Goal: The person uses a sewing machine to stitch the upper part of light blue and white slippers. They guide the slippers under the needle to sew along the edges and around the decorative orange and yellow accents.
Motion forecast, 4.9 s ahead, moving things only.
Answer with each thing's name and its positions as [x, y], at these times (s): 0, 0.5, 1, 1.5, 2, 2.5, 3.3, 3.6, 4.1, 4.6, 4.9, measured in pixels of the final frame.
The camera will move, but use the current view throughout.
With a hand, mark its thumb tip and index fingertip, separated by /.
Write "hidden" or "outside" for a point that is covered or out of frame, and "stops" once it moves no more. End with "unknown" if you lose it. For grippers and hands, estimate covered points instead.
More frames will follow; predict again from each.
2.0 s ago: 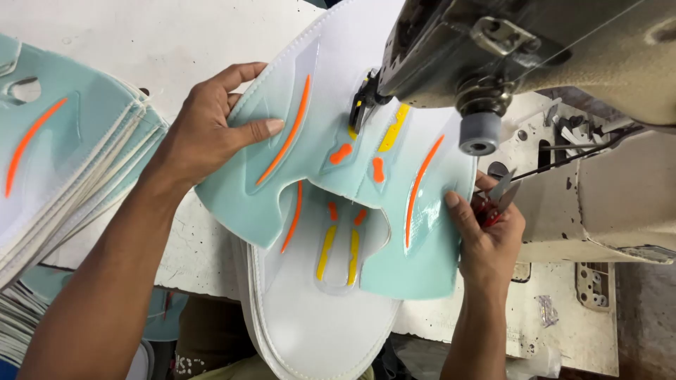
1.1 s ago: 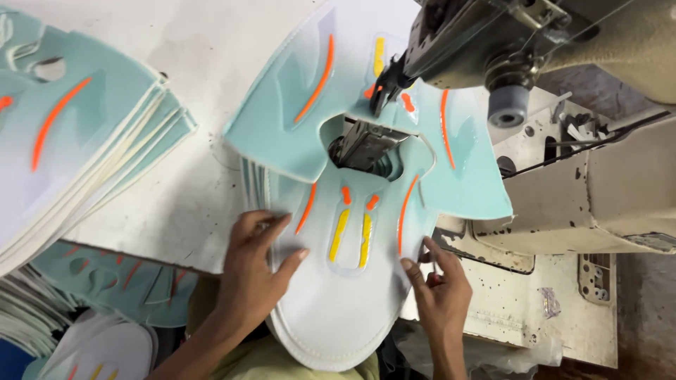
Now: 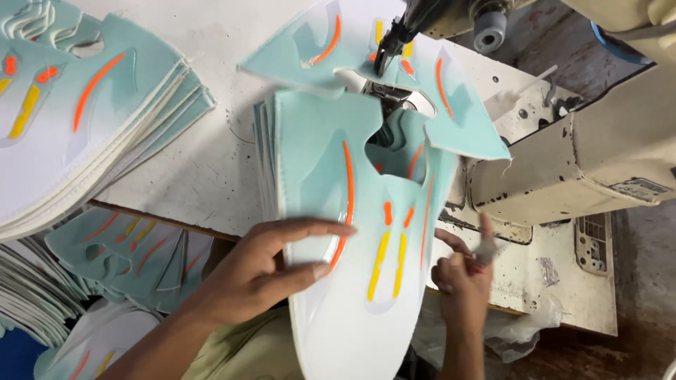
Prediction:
red-handled scissors: [481, 256] [550, 247] [471, 167] [489, 134] [496, 120] [452, 69] [474, 112] [483, 130] [489, 104] [499, 88] [493, 105]
light blue and white slipper upper: [389, 44] [389, 44] [389, 44] [389, 44] [389, 44] [365, 44] outside hidden hidden hidden hidden
light blue and white slipper upper: [388, 264] [420, 169] [370, 137] [383, 109] [390, 99] [389, 89] [389, 89] [388, 92] [393, 70] [397, 56] [404, 57]
left hand: [326, 273]/[349, 237] [338, 130]/[344, 113] [330, 93]/[327, 64] [343, 73]/[336, 39] [346, 66]/[339, 34] [304, 2]/[302, 18] outside [340, 133]/[342, 75] [354, 101]/[354, 63] [361, 75]/[364, 40] [358, 61]/[370, 29]
right hand: [448, 249]/[489, 214] [481, 207]/[571, 194] [422, 157]/[451, 131] [440, 123]/[466, 101] [449, 111]/[466, 94] [448, 66]/[458, 69] [472, 56]/[492, 43] [459, 132]/[458, 104] [444, 103]/[451, 81] [447, 95]/[460, 88] [444, 99]/[454, 83]

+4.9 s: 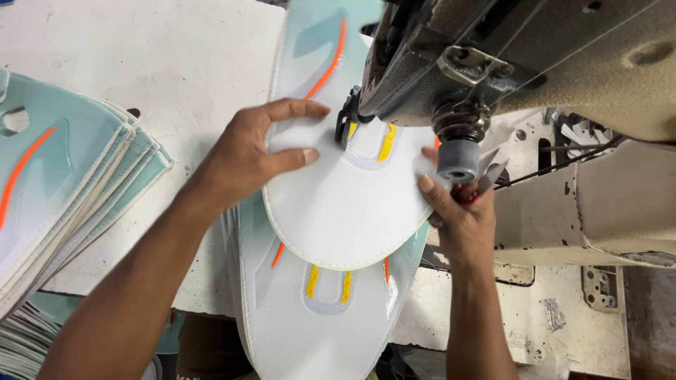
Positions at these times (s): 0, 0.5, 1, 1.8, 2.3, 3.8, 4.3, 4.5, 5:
red-handled scissors: [477, 186] [400, 255] [508, 199] [496, 189] [481, 241] [432, 298] [461, 302] [504, 369] [473, 263]
light blue and white slipper upper: [369, 137] [388, 148] [378, 156] [369, 178] [360, 167] [355, 97] stops
light blue and white slipper upper: [330, 283] [330, 283] [330, 283] [330, 283] [330, 283] [335, 287] [364, 343] outside [335, 258]
left hand: [312, 158]/[324, 114] [312, 233]/[265, 167] [315, 183]/[305, 136] [291, 193]/[244, 123] [271, 166]/[265, 117] [275, 293]/[245, 253] [307, 360]/[298, 311] outside [277, 210]/[274, 186]
right hand: [420, 182]/[431, 155] [363, 246]/[377, 211] [476, 165]/[481, 153] [449, 195]/[461, 181] [437, 232]/[444, 217] [400, 293]/[407, 276] [434, 298]/[443, 273] [467, 362]/[483, 331] [428, 239]/[451, 220]

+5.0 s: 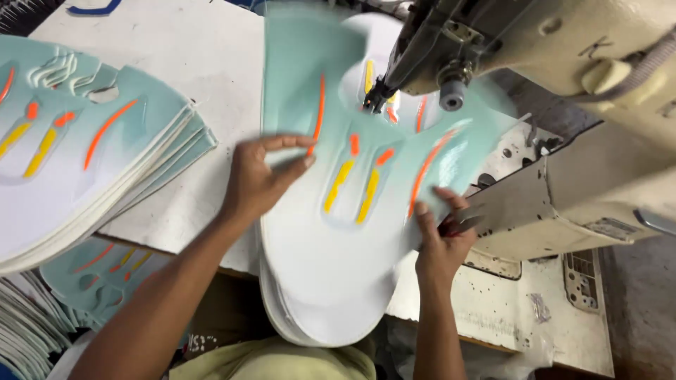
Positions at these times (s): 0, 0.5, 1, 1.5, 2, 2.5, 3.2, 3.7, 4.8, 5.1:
red-handled scissors: [456, 225] [458, 243] [462, 217] [463, 187] [466, 178] [431, 153] [460, 179] [483, 200] [468, 163] [465, 174]
light blue and white slipper upper: [381, 80] [381, 80] [381, 80] [381, 80] [381, 80] [371, 96] [385, 30] hidden hidden hidden
light blue and white slipper upper: [354, 191] [351, 212] [358, 188] [364, 162] [371, 158] [380, 154] [380, 154] [380, 154] [383, 128] [386, 129]
left hand: [311, 162]/[311, 145] [309, 182]/[310, 168] [316, 157]/[315, 138] [321, 138]/[320, 124] [324, 132]/[313, 109] [312, 86]/[306, 81] [358, 51]/[350, 23] [308, 179]/[300, 128] [347, 149]/[347, 118] [342, 138]/[347, 106]
right hand: [422, 205]/[439, 192] [417, 227]/[428, 214] [422, 204]/[434, 192] [424, 177]/[435, 166] [440, 172]/[446, 161] [416, 158]/[431, 143] [418, 135]/[422, 120] [474, 214]/[469, 173] [431, 157]/[438, 139] [428, 164]/[443, 149]

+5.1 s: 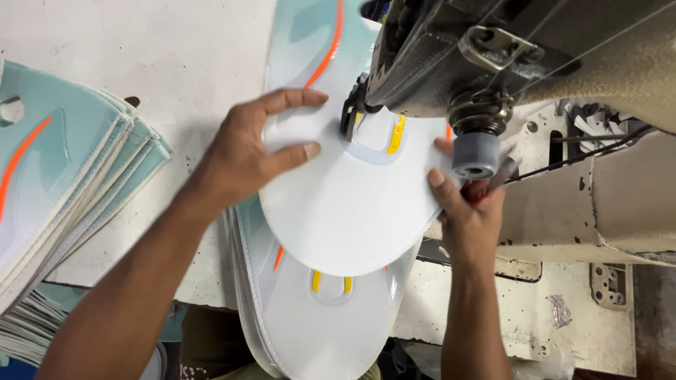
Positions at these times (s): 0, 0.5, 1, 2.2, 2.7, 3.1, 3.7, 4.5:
red-handled scissors: [486, 186] [394, 259] [543, 197] [483, 223] [499, 182] [411, 289] [434, 315] [457, 314]
light blue and white slipper upper: [377, 129] [396, 142] [400, 148] [357, 147] [366, 105] [359, 92] stops
light blue and white slipper upper: [332, 283] [332, 283] [332, 283] [332, 283] [332, 283] [322, 279] [311, 337] [327, 291]
left hand: [314, 151]/[319, 100] [301, 229]/[266, 166] [326, 179]/[318, 132] [263, 153]/[256, 101] [253, 104]/[254, 73] [274, 291]/[241, 238] [277, 289]/[272, 245] [272, 248]/[273, 216]
right hand: [435, 174]/[456, 146] [367, 240]/[380, 205] [515, 162]/[508, 157] [444, 209]/[447, 196] [470, 168]/[469, 166] [384, 285]/[409, 267] [398, 310]/[426, 277] [407, 296]/[420, 271]

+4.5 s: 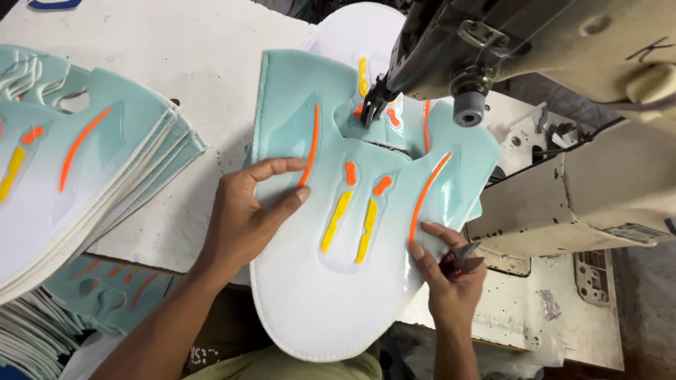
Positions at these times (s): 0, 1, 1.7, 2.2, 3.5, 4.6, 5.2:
red-handled scissors: [458, 263] [476, 179] [488, 131] hidden [481, 170] [488, 120] [458, 188]
light blue and white slipper upper: [375, 78] [375, 78] [361, 68] outside hidden hidden hidden
light blue and white slipper upper: [352, 226] [367, 162] [375, 140] [375, 140] [369, 153] [381, 112] [393, 109]
left hand: [306, 192]/[307, 168] [326, 128]/[322, 108] [284, 72]/[284, 81] outside [315, 183]/[313, 126] [351, 135]/[352, 96] [339, 98]/[332, 39]
right hand: [415, 250]/[425, 231] [431, 172]/[442, 154] [480, 138]/[484, 124] [429, 84]/[435, 78] [479, 187]/[468, 140] [442, 128]/[444, 111] [413, 180]/[418, 163]

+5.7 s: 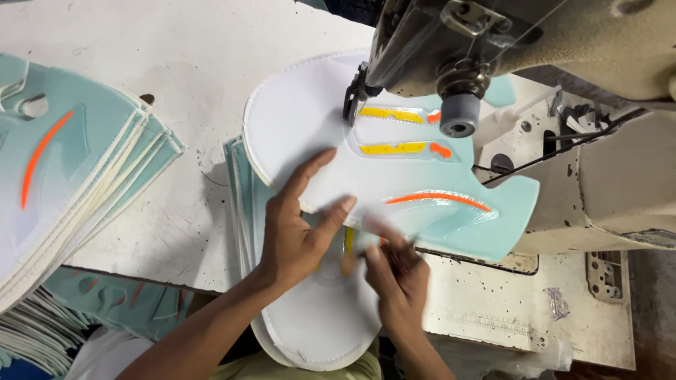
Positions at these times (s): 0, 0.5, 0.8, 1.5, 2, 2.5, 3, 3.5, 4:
red-handled scissors: [393, 251] [464, 176] [508, 130] [473, 205] [488, 161] [432, 257] [428, 278] [419, 293] [459, 303]
light blue and white slipper upper: [391, 131] [394, 128] [384, 148] [358, 136] [371, 96] [368, 74] stops
light blue and white slipper upper: [332, 259] [332, 259] [332, 259] [332, 259] [332, 259] [332, 259] [313, 281] [293, 325] [328, 310]
left hand: [351, 200]/[332, 150] [326, 174]/[325, 123] [305, 142]/[324, 95] [269, 144]/[266, 99] [287, 103]/[280, 62] [249, 229]/[235, 199] [268, 258]/[240, 216] [260, 258]/[196, 188] [279, 249]/[269, 208]
right hand: [377, 249]/[390, 214] [483, 68]/[494, 56] [484, 141]/[485, 125] [429, 199]/[432, 182] [444, 154]/[446, 140] [412, 250]/[421, 236] [394, 272]/[414, 250] [380, 290]/[404, 259] [430, 269]/[455, 259]

